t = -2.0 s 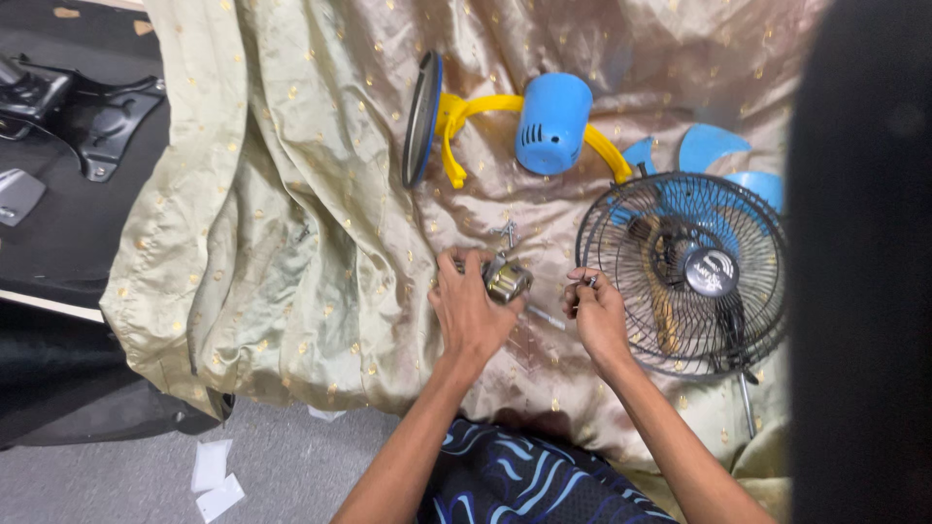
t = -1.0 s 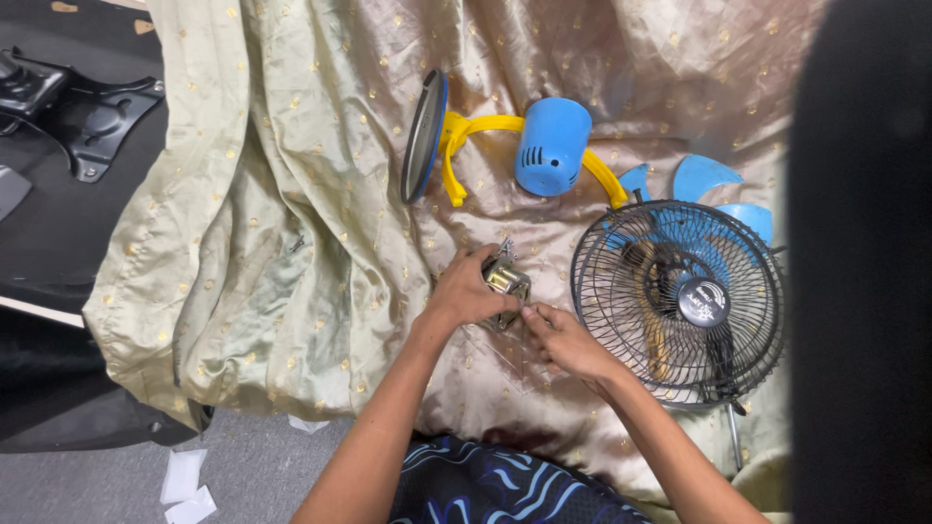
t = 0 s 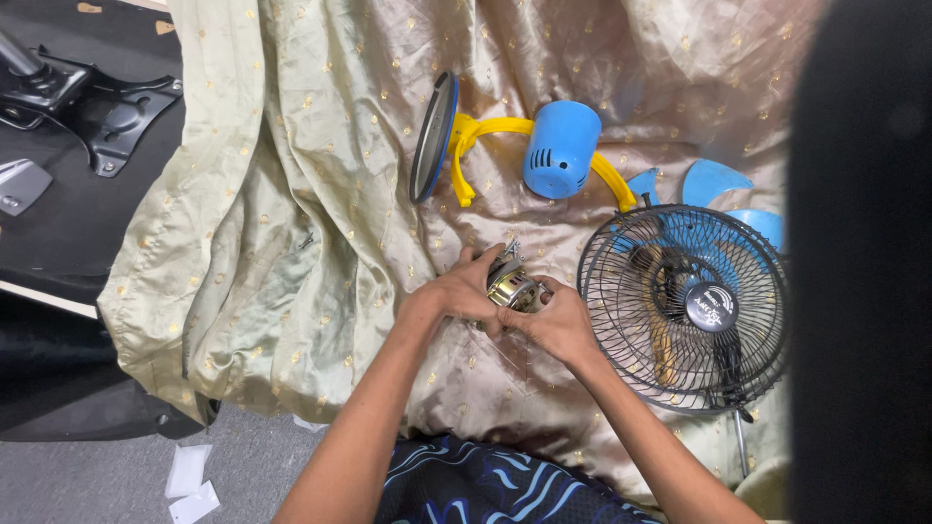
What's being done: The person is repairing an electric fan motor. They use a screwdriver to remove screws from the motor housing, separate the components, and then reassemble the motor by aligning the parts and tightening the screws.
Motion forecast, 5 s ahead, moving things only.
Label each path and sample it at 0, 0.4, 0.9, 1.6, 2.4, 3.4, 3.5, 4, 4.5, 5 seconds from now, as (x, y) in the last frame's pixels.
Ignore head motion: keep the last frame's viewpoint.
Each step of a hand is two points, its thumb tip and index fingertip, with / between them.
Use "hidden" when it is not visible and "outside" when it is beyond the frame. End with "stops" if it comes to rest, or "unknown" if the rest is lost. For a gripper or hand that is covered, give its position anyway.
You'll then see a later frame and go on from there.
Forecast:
left hand: (490, 334)/(496, 242) (514, 312)/(495, 243) (502, 275)/(508, 251) (509, 272)/(505, 266) (513, 264)/(511, 259) (481, 276)/(493, 247) (485, 294)/(491, 248) (488, 287)/(498, 253) (481, 284)/(489, 257) (501, 293)/(488, 257)
right hand: (501, 317)/(525, 291) (486, 338)/(530, 270) (488, 327)/(522, 278) (493, 324)/(524, 293) (496, 323)/(522, 297) (515, 284)/(518, 311) (522, 280)/(525, 311) (542, 270)/(536, 321) (545, 272)/(535, 323) (498, 329)/(549, 261)

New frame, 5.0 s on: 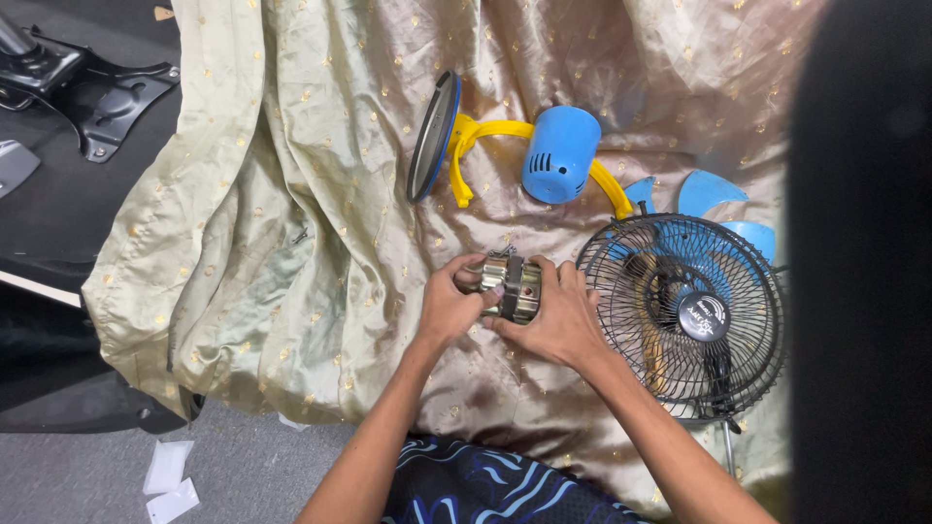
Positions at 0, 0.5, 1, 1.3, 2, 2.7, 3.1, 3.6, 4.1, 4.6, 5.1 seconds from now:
metal fan motor: (510, 287) (518, 293) (507, 298) (509, 294) (522, 304) (535, 321) (537, 324) (530, 326) stops
left hand: (497, 293)/(484, 257) (508, 299)/(504, 264) (483, 312)/(497, 266) (492, 317)/(495, 263) (499, 335)/(508, 270) (517, 343)/(530, 293) (524, 357)/(531, 292) (518, 365)/(525, 283) (506, 355)/(519, 294) (503, 344)/(522, 291) (530, 371)/(515, 279)
right hand: (494, 329)/(545, 263) (518, 344)/(521, 255) (515, 336)/(511, 256) (518, 330)/(521, 260) (517, 339)/(537, 268) (522, 367)/(535, 296) (522, 369)/(534, 302) (521, 372)/(544, 291) (522, 372)/(539, 293) (518, 376)/(540, 298) (518, 380)/(538, 295)

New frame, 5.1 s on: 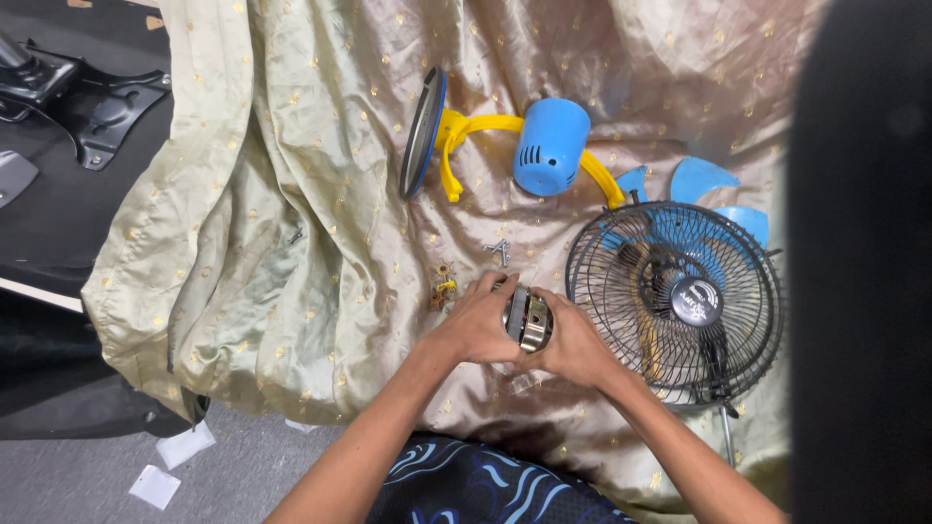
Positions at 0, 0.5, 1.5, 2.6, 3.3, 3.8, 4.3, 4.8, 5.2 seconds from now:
metal fan motor: (524, 317) (520, 304) (511, 311) (510, 305) (512, 306) (514, 310) (496, 314) (500, 321) (500, 321)
left hand: (526, 364)/(511, 274) (546, 323)/(516, 279) (530, 332)/(502, 271) (528, 330)/(507, 270) (526, 334)/(507, 271) (525, 346)/(499, 262) (503, 309)/(490, 279) (497, 304)/(501, 289) (492, 306)/(503, 292)
right hand: (515, 374)/(534, 289) (538, 332)/(550, 289) (577, 293)/(575, 288) (539, 314)/(540, 304) (537, 311)/(536, 301) (535, 312)/(517, 281) (536, 320)/(526, 301) (528, 322)/(526, 312) (530, 329)/(528, 317)

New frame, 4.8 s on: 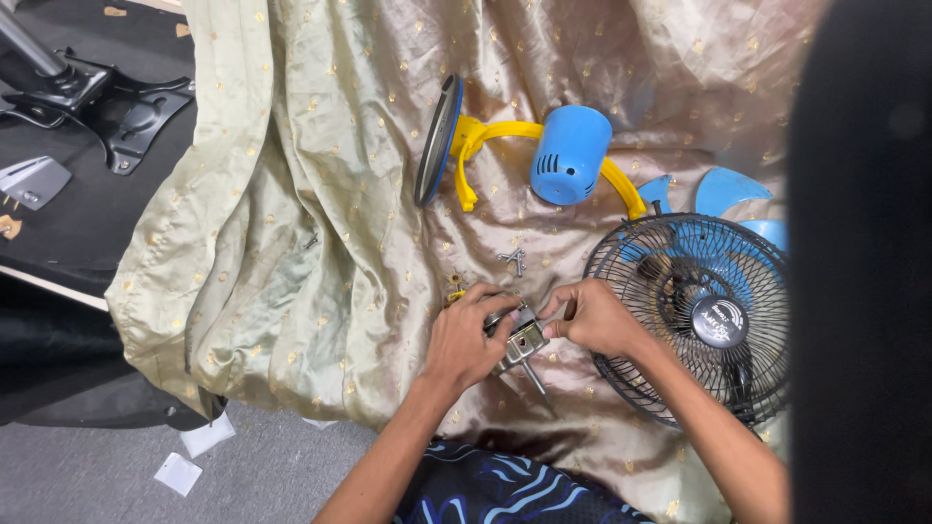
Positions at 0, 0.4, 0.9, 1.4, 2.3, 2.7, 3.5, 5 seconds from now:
left hand: (512, 316)/(517, 300) (508, 318)/(519, 303) (511, 318)/(523, 303) (512, 315)/(519, 303) (514, 317)/(519, 303) (517, 323)/(522, 311) (510, 319)/(515, 300) (530, 360)/(517, 295)
right hand: (544, 333)/(542, 322) (546, 340)/(544, 328) (546, 337)/(550, 326) (542, 332)/(550, 335) (545, 332)/(545, 345) (544, 343)/(539, 298) (545, 322)/(543, 309) (548, 328)/(551, 323)

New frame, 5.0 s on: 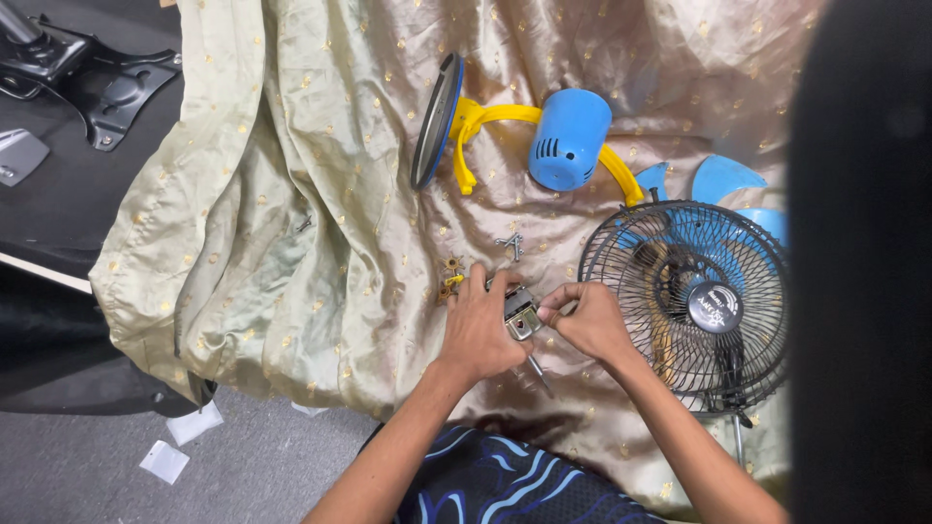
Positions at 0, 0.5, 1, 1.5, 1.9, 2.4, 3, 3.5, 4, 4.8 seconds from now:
metal fan motor: (517, 313) (509, 307) (477, 292) (480, 291) (486, 301) (488, 303) (499, 301) stops
long motor screw: (537, 307) hidden hidden hidden hidden hidden (519, 288) (525, 300) (525, 300) hidden
left hand: (527, 345)/(515, 279) (511, 346)/(517, 278) (477, 321)/(468, 259) (490, 340)/(474, 273) (487, 343)/(483, 293) (492, 349)/(485, 295) (509, 343)/(509, 280) (504, 337)/(519, 288) (516, 329)/(514, 283) (523, 315)/(496, 258)
right hand: (544, 313)/(547, 308) (536, 314)/(548, 289) (494, 294)/(498, 272) (489, 307)/(503, 291) (494, 327)/(511, 307) (499, 324)/(533, 285) (514, 324)/(530, 290) (520, 319)/(532, 292) (522, 312)/(532, 294) (536, 252)/(535, 238)

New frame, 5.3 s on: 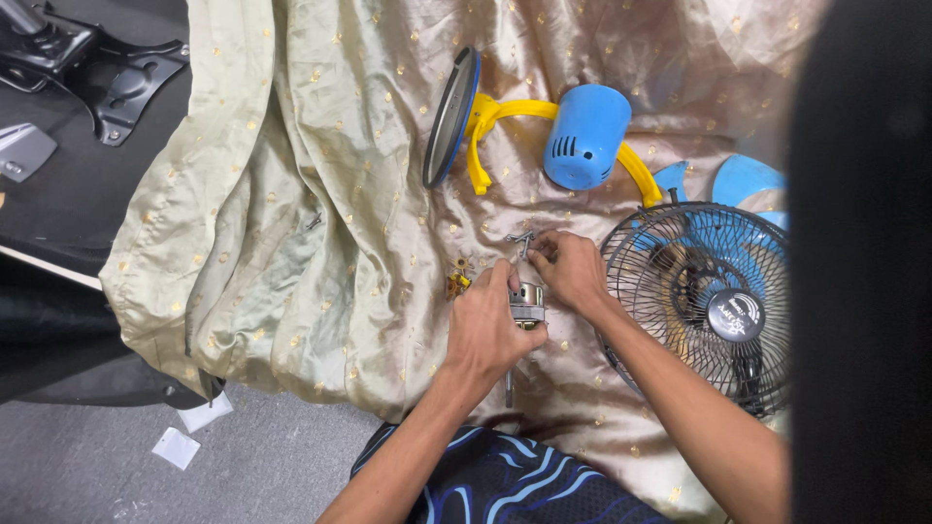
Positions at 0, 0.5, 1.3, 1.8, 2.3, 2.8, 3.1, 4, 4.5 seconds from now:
left hand: (540, 323)/(510, 284) (541, 321)/(517, 286) (546, 330)/(521, 307) stops
right hand: (530, 256)/(535, 248) (534, 269)/(538, 255) (549, 303)/(550, 302) (542, 297)/(555, 307) (542, 297)/(545, 300) (545, 299)/(551, 303) (544, 294)/(552, 305) (544, 299)/(546, 299) (547, 307)/(557, 309)

